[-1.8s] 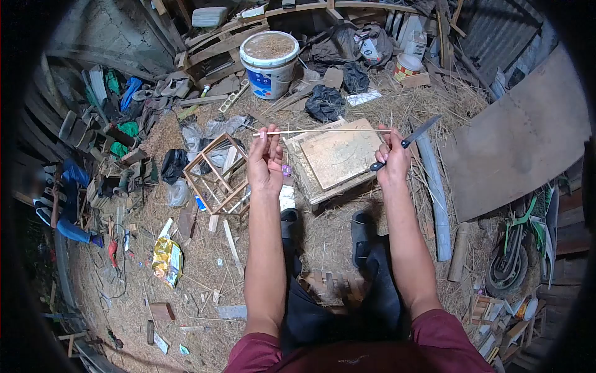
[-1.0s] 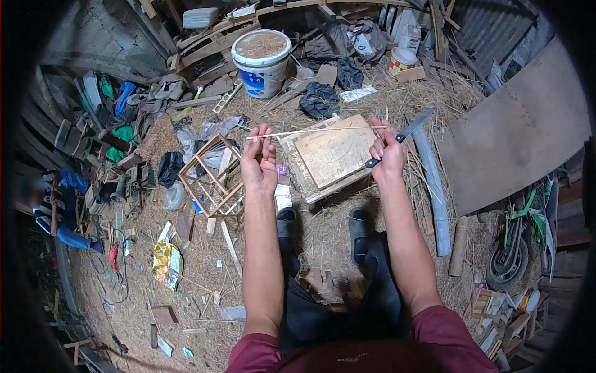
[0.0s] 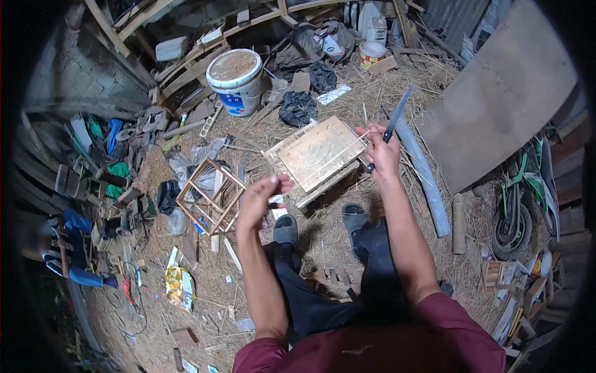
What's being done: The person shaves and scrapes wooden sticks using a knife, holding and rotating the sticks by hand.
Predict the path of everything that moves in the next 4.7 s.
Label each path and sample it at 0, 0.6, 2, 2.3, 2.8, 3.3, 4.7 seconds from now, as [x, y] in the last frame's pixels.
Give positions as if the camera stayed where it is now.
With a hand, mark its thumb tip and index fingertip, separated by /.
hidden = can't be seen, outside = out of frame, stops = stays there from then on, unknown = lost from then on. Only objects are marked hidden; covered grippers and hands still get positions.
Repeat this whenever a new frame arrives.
thin wooden stick: [326, 157] [357, 211] [281, 157] [288, 180] [295, 213] [319, 228] [360, 242]
knife with black handle: [388, 132] [382, 170] [344, 127] [368, 130] [353, 138] [355, 142] [385, 212]
left hand: [274, 175]/[285, 179] [357, 221]/[352, 221] [280, 134]/[283, 130] [290, 150]/[297, 142] [299, 181]/[300, 161] [332, 187]/[335, 175] [371, 216]/[372, 225]
right hand: [373, 127]/[369, 126] [367, 175]/[362, 176] [341, 124]/[342, 126] [365, 132]/[364, 132] [349, 145]/[348, 150] [341, 145]/[340, 149] [393, 224]/[385, 202]

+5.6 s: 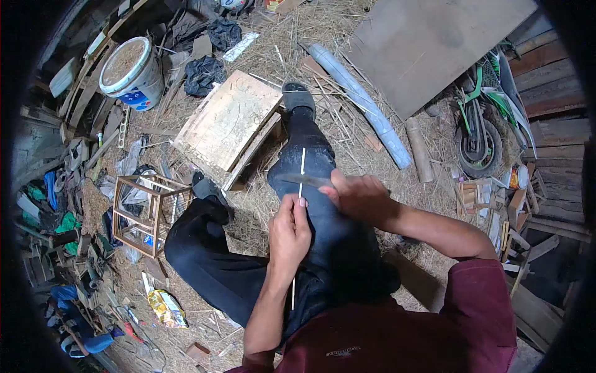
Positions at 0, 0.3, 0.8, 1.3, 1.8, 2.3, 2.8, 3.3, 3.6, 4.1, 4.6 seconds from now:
thin wooden stick: [298, 229] [296, 246] [300, 249] [299, 226] [301, 223] [301, 249] [299, 252] [298, 232] [299, 223] [303, 234] [308, 250]
left hand: [300, 200]/[305, 207] [298, 219]/[304, 225] [304, 226]/[306, 228] [303, 194]/[302, 198] [307, 190]/[306, 195] [306, 223]/[306, 226] [303, 227]/[303, 229] [307, 193]/[312, 202] [305, 188]/[309, 194] [312, 195]/[318, 205] [312, 217]/[322, 225]
right hand: [324, 191]/[345, 190] [326, 182]/[344, 181] [329, 183]/[348, 177] [327, 191]/[345, 186] [329, 195]/[349, 194] [332, 191]/[348, 187] [333, 187]/[348, 182] [334, 188]/[346, 189] [328, 190]/[344, 184] [334, 194]/[351, 191] [334, 187]/[351, 189]

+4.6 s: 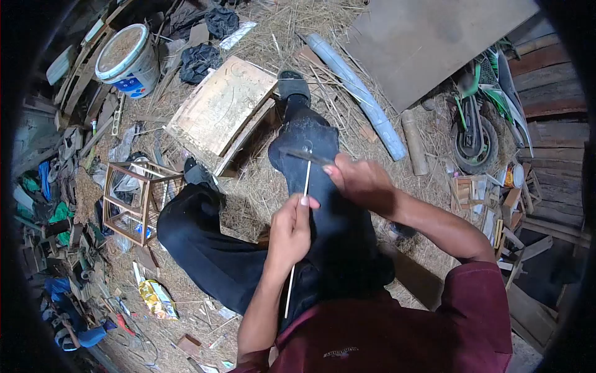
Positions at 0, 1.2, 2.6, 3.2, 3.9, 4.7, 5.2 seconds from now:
thin wooden stick: [299, 234] [297, 226] [303, 235] [294, 234] [295, 230] [301, 220] [296, 251]
knife with black handle: [327, 163] [325, 164] [331, 160] [330, 158] [331, 172] [329, 177] [337, 165]
left hand: [303, 200]/[314, 209] [299, 192]/[306, 200] [309, 207]/[312, 215] [298, 203]/[304, 211] [301, 198]/[308, 208] [309, 187]/[311, 190] [303, 217]/[311, 224]
right hand: [326, 170]/[344, 173] [323, 173]/[344, 171] [330, 170]/[350, 171] [330, 168]/[347, 166] [330, 180]/[347, 177] [329, 187]/[346, 180] [335, 175]/[351, 173]

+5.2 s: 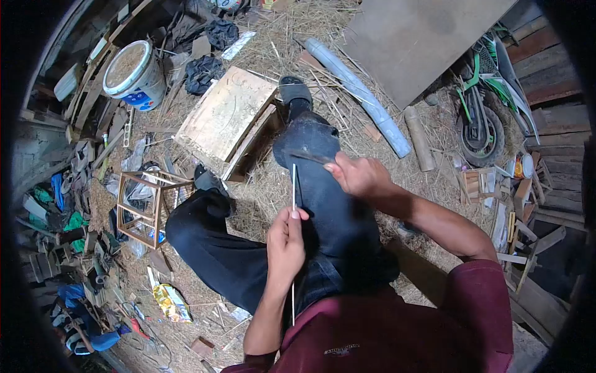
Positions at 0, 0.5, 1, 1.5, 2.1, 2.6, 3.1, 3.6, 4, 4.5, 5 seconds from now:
thin wooden stick: [293, 245] [296, 234] [304, 217] [302, 237] [297, 215] [297, 246] [301, 213] [300, 240] [302, 208] [298, 236] [304, 235]
knife with black handle: [330, 162] [329, 159] [330, 173] [330, 174] [330, 172] [330, 158] [331, 172] [340, 159] [331, 165] [342, 158] [332, 160]
left hand: [298, 212]/[307, 219] [302, 197]/[309, 210] [311, 185]/[315, 190] [307, 206]/[314, 213] [304, 177]/[310, 183] [303, 214]/[306, 220] [305, 181]/[309, 182] [307, 211]/[311, 214] [309, 171]/[311, 173] [303, 209]/[308, 211] [310, 202]/[315, 208]
right hand: [328, 171]/[345, 169] [326, 168]/[343, 165] [327, 182]/[346, 176] [326, 182]/[346, 177] [330, 178]/[345, 175] [327, 164]/[345, 163] [327, 180]/[345, 172] [338, 163]/[353, 165] [326, 170]/[342, 167] [340, 162]/[353, 164] [330, 164]/[346, 164]

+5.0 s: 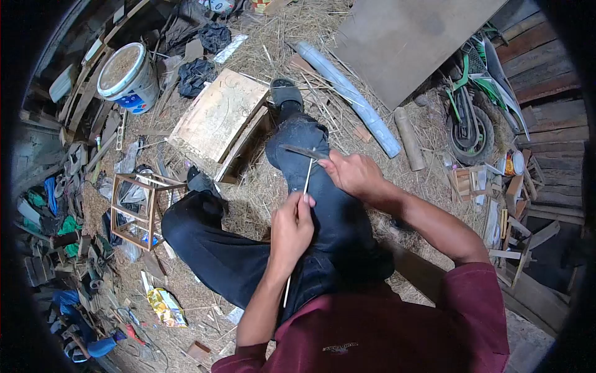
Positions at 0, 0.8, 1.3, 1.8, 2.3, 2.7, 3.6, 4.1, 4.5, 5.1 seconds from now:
thin wooden stick: [298, 230] [297, 238] [299, 203] [301, 216] [303, 233] [302, 208] [297, 219] [301, 204] [299, 239] [296, 228]
knife with black handle: [324, 158] [327, 158] [324, 164] [328, 167] [326, 155] [327, 166] [327, 166] [330, 167] [334, 151] [333, 152]
left hand: [303, 198]/[308, 204] [301, 212]/[308, 217] [305, 169]/[308, 176] [308, 190]/[311, 195] [307, 210]/[311, 214] [307, 176]/[315, 185] [302, 193]/[306, 199] [307, 172]/[306, 175] [304, 216]/[309, 216] [302, 199]/[310, 213]
right hand: [322, 161]/[337, 161] [323, 161]/[338, 162] [321, 171]/[337, 167] [326, 172]/[341, 169] [325, 164]/[340, 163] [323, 173]/[339, 168] [324, 173]/[342, 165] [325, 173]/[341, 166] [330, 162]/[348, 160] [330, 158]/[346, 158]

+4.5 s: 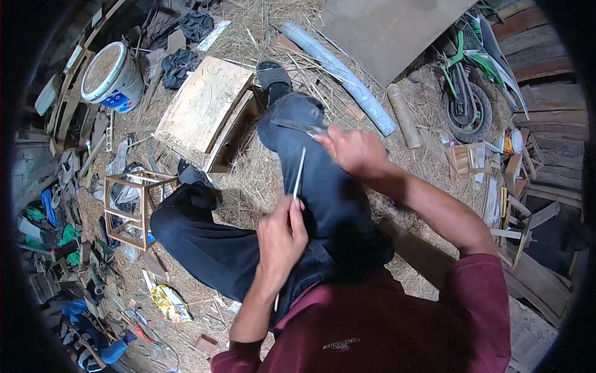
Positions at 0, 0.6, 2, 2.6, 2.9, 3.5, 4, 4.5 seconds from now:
thin wooden stick: [289, 229] [285, 218] [261, 213] [222, 168] [199, 156] [187, 178] [251, 213] [276, 226]
knife with black handle: [322, 132] [321, 134] [279, 149] [292, 123] [257, 158] [261, 179] [297, 148] [304, 150]
left hand: [293, 205]/[298, 204] [289, 187]/[299, 201] [257, 181]/[271, 193] [204, 140]/[219, 138] [163, 135]/[175, 128] [125, 153]/[134, 136] [245, 156]/[255, 158] [281, 176]/[286, 182]
right hand: [318, 144]/[338, 141] [318, 140]/[336, 139] [287, 158]/[263, 143] [271, 144]/[270, 132] [235, 185]/[237, 181] [244, 203]/[244, 203] [287, 144]/[297, 156] [302, 154]/[318, 152]

